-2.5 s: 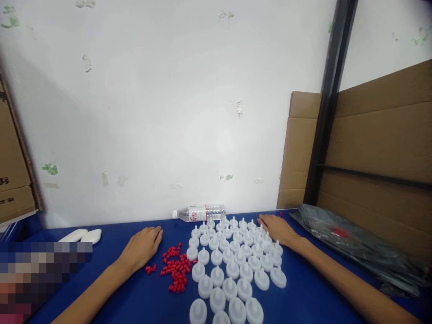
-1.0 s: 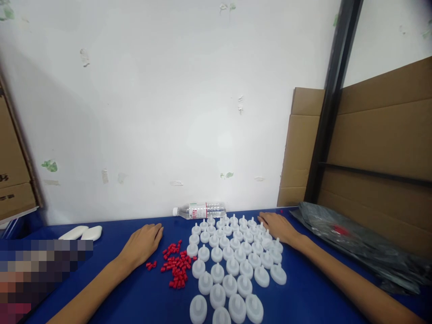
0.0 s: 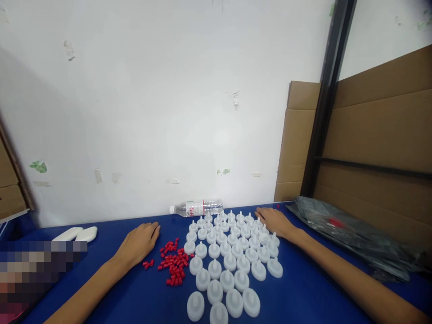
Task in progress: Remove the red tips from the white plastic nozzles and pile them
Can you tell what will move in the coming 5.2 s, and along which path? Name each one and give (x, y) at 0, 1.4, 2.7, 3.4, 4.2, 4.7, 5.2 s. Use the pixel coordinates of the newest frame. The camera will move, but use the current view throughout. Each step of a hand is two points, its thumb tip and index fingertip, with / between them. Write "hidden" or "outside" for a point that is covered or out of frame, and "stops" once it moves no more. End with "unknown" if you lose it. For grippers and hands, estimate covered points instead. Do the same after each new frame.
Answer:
white plastic nozzle: (258, 224) (258, 224) (258, 224) (257, 227) (258, 203) (263, 204) (261, 201)
left hand: (158, 227)/(158, 230) (158, 227)/(158, 230) (158, 227)/(159, 229) (158, 227)/(158, 230) (158, 227)/(159, 230) (156, 226)/(150, 239) (139, 270)/(145, 262)

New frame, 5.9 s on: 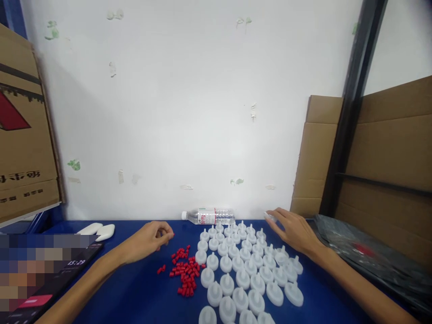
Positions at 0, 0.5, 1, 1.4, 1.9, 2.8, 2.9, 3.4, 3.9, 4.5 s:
white plastic nozzle: (271, 218) (229, 268) (231, 284) (235, 282) (234, 287) (277, 230) (278, 235) (278, 237) stops
white plastic nozzle: hidden hidden hidden hidden hidden (261, 236) (261, 236) (261, 236) (266, 226) (238, 259)
small red tip: (167, 236) (187, 249) (219, 269) (220, 273) (221, 278) (277, 222) (278, 227) hidden hidden (280, 233)
left hand: (177, 237)/(172, 241) (211, 255)/(205, 259) (225, 268)/(223, 270) (229, 275)/(224, 275) (220, 280)/(214, 298) (160, 270)/(158, 264) (158, 274)/(157, 264) (155, 276)/(156, 269) (150, 261)/(154, 261) (201, 254)/(206, 255)
right hand: (267, 220)/(265, 215) (227, 276)/(224, 254) (226, 298)/(223, 273) (229, 289)/(228, 268) (232, 298)/(224, 270) (276, 224)/(277, 226) (278, 230)/(280, 232) (263, 232)/(262, 240) (265, 224)/(263, 227) (244, 273)/(234, 270)

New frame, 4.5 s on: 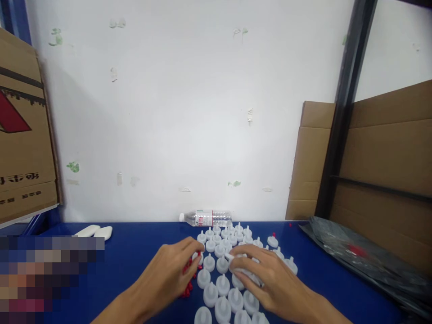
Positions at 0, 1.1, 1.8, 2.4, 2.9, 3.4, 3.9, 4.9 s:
white plastic nozzle: (234, 259) (230, 280) (231, 284) (231, 286) (230, 289) (231, 289) (228, 284) (263, 231)
small red tip: hidden hidden hidden (222, 282) (220, 282) (220, 279) (220, 276) (262, 224)
left hand: (199, 255)/(204, 256) (215, 278)/(222, 278) (205, 288)/(222, 283) (216, 283)/(224, 276) (214, 281)/(217, 291) (209, 280)/(218, 293) (220, 277)/(216, 288) (164, 265)/(161, 261)
right hand: (240, 273)/(231, 270) (233, 296)/(224, 295) (234, 298)/(226, 297) (234, 298)/(236, 302) (232, 296)/(234, 305) (233, 294)/(236, 306) (232, 293)/(231, 302) (263, 228)/(259, 234)

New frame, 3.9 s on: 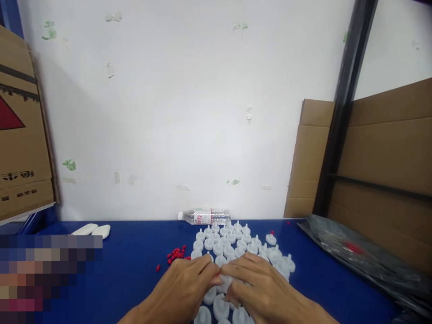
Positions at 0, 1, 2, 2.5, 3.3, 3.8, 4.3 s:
white plastic nozzle: (226, 282) (262, 229) hidden hidden (262, 234) stops
white plastic nozzle: hidden hidden (259, 242) (256, 231) (239, 288) (237, 287) (239, 296)
small red tip: (218, 274) (260, 222) hidden hidden (263, 227) stops
small red tip: (158, 268) hidden (162, 256) (180, 264) (227, 287) (224, 286) (226, 298)
left hand: (219, 275)/(215, 286) (162, 264)/(159, 260) (158, 256)/(160, 260) (185, 243)/(192, 244) (228, 291)/(228, 288) (225, 288)/(225, 288) (223, 295)/(223, 313)
right hand: (230, 291)/(230, 299) (261, 226)/(257, 232) (257, 234)/(258, 238) (253, 231)/(252, 231) (230, 321)/(224, 270) (231, 319)/(224, 266) (226, 313)/(229, 259)

